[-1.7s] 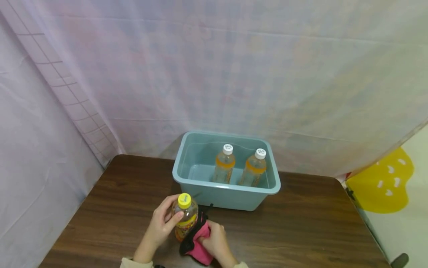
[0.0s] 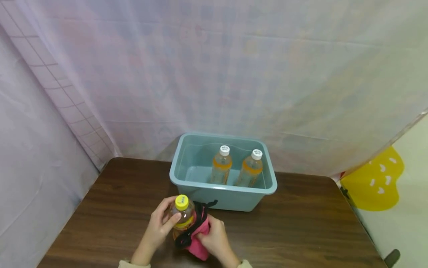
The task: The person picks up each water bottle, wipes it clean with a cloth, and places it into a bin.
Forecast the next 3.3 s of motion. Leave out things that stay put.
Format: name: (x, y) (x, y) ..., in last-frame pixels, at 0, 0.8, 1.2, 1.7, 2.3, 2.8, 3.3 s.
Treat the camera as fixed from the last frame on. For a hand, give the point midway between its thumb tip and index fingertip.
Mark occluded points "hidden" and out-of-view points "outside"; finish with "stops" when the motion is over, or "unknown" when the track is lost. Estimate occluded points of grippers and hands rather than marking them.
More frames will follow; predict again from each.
pink and black cloth: (197, 232) (196, 238) (197, 221) (192, 214) (198, 231) (197, 233) (198, 234)
right hand: (203, 224) (202, 229) (202, 217) (198, 209) (202, 226) (202, 230) (202, 230)

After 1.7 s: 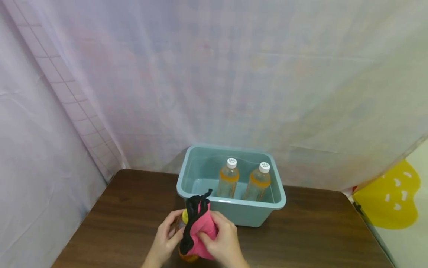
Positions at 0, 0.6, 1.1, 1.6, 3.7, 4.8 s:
pink and black cloth: (199, 227) (205, 245) (204, 248) (204, 249) (283, 263) (288, 267)
right hand: (205, 222) (209, 240) (209, 244) (208, 244) (290, 265) (292, 215)

